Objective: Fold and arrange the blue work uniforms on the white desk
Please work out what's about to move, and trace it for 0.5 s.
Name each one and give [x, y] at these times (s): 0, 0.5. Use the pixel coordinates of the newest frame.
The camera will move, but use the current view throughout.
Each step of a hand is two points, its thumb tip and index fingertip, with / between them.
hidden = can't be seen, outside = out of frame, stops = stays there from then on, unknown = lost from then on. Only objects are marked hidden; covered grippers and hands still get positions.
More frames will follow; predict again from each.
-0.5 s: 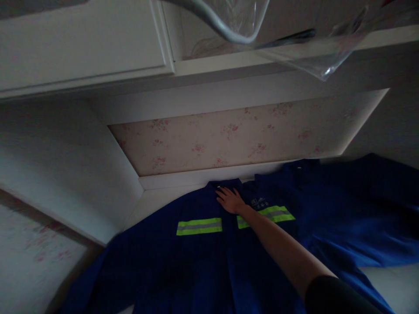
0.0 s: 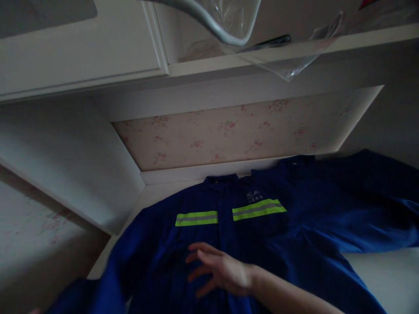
blue work jacket with split reflective stripe: [201, 244] [235, 258]
right hand: [198, 251]/[188, 248] outside/[265, 259]

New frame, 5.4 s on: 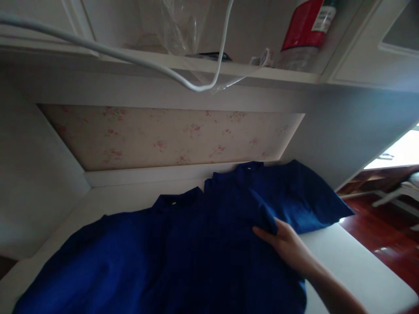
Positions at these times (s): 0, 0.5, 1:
blue work jacket: [262, 214] [271, 203] [271, 203]
right hand: [256, 228]/[251, 223] [295, 178]/[304, 170] unknown

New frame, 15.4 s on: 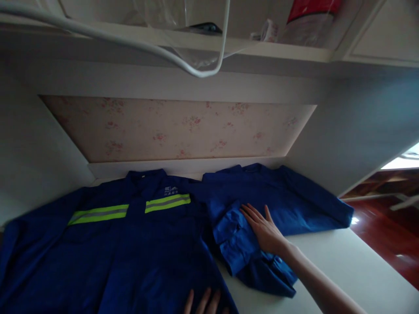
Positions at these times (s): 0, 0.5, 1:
blue work jacket: [272, 201] [275, 201] [274, 183]
right hand: [258, 231]/[240, 210] [258, 188]/[256, 185] [283, 163]/[279, 166]

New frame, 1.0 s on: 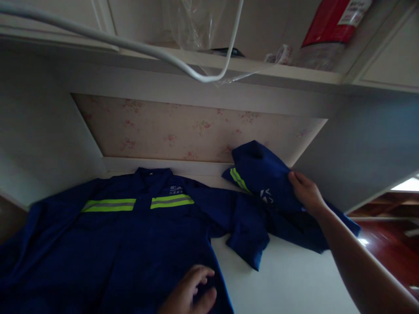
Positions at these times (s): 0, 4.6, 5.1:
blue work jacket: [278, 192] [124, 265] [127, 252]
left hand: [211, 289]/[214, 274] [84, 240]/[89, 234] unknown
right hand: [289, 173]/[285, 175] outside/[137, 277] [196, 230]/[194, 226]

